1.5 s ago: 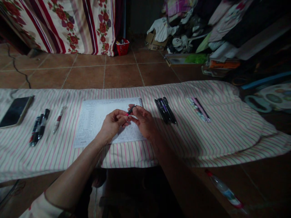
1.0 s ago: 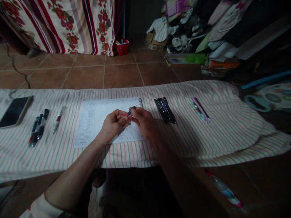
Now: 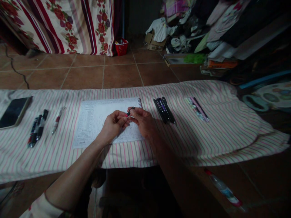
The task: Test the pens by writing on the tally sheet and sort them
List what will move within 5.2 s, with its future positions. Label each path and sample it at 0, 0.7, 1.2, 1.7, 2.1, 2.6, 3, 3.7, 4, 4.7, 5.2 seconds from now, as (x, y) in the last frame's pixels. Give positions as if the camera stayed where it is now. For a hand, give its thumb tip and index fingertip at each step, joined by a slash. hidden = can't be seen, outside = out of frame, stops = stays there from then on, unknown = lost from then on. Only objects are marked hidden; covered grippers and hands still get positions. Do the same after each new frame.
red and black pen: (127, 114) (127, 116) (127, 116) (122, 114) (120, 114) (121, 114) (121, 115) (123, 117) stops
left hand: (131, 117)/(127, 118) (130, 117)/(127, 118) (130, 118)/(127, 118) (124, 116)/(122, 116) (122, 116)/(120, 117) (122, 117)/(119, 117) (122, 116)/(120, 118) (121, 119)/(122, 120) stops
right hand: (130, 110)/(129, 110) (130, 111)/(129, 111) (130, 111)/(127, 112) (141, 108)/(138, 106) (136, 111)/(133, 108) (135, 111)/(133, 111) (136, 111)/(135, 109) (138, 111)/(135, 110) (137, 112)/(134, 111) stops

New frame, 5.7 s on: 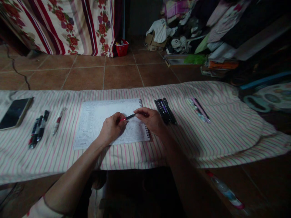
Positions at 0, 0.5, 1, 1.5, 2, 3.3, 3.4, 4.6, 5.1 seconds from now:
right hand: (136, 115)/(133, 113) (136, 115)/(134, 114) (136, 116)/(134, 115) (136, 115)/(136, 118) (135, 113)/(136, 120) (135, 114)/(136, 120) (135, 113)/(134, 116) (136, 113)/(134, 114) (136, 114)/(133, 112)

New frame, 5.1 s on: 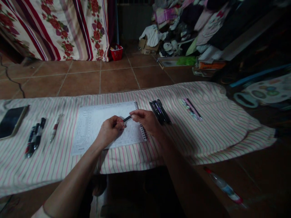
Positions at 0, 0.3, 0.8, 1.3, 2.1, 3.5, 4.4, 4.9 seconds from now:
left hand: (124, 122)/(122, 125) (121, 122)/(121, 124) (122, 121)/(122, 123) (123, 122)/(122, 124) (127, 121)/(126, 123) (130, 121)/(127, 122) (131, 121)/(128, 124) (131, 121)/(129, 124)

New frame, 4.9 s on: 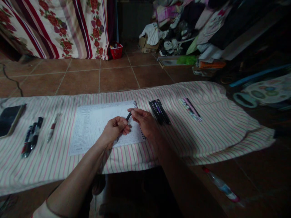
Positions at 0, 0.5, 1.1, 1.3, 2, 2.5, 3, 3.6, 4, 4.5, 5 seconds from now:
red and black pen: (127, 119) (127, 120) (119, 121) (114, 117) (113, 115) (113, 114) (114, 115) (116, 112) (116, 112) (122, 111) (143, 98)
left hand: (130, 121)/(127, 123) (130, 120)/(127, 121) (122, 120)/(124, 118) (114, 116)/(115, 114) (114, 115)/(115, 113) (114, 115)/(115, 114) (115, 114)/(116, 114) (119, 112)/(116, 112) (118, 110)/(117, 114) (119, 108)/(119, 112) (125, 117)/(129, 114)
right hand: (132, 111)/(128, 110) (130, 112)/(127, 112) (124, 115)/(126, 104) (114, 132)/(116, 109) (116, 130)/(113, 111) (114, 128)/(113, 112) (117, 131)/(113, 113) (121, 127)/(117, 113) (124, 120)/(120, 113) (119, 115)/(119, 110) (138, 93)/(137, 95)

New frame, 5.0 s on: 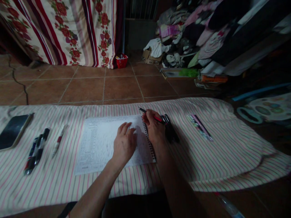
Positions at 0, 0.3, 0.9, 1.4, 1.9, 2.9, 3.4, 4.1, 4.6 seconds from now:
red and black pen: (153, 116) (150, 116) (147, 116) (146, 117) (145, 117) (147, 116) (155, 115) (178, 121) (179, 124)
left hand: (134, 134)/(137, 130) (137, 136)/(137, 126) (139, 137)/(137, 128) stops
right hand: (148, 111)/(146, 112) (141, 112)/(142, 112) (138, 114)/(137, 117) (138, 115)/(136, 117) (137, 115)/(135, 117) (138, 115)/(136, 118) (146, 110)/(142, 116) (171, 124)/(172, 126) (176, 128)/(175, 130)

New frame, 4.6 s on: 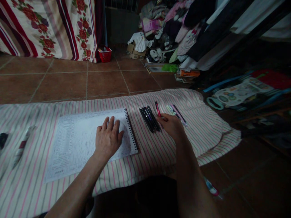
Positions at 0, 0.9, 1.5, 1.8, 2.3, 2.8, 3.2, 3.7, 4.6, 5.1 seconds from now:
red and black pen: (159, 113) (156, 116) (151, 115) (143, 118) stops
left hand: (121, 131)/(119, 122) (121, 131)/(119, 122) (122, 131)/(119, 122) (122, 131)/(119, 122) (122, 131)/(119, 122) (122, 131)/(119, 122) (121, 131)/(119, 122) (111, 132)/(112, 128) (39, 139)/(43, 133) (38, 139)/(30, 131)
right hand: (157, 117)/(157, 120) (155, 120)/(155, 119) (151, 120)/(152, 116) (144, 123)/(146, 120) (144, 123)/(145, 122) (144, 122)/(146, 125) (138, 119)/(140, 122) (114, 125)/(114, 126) (105, 128)/(106, 129) (103, 130)/(104, 130)

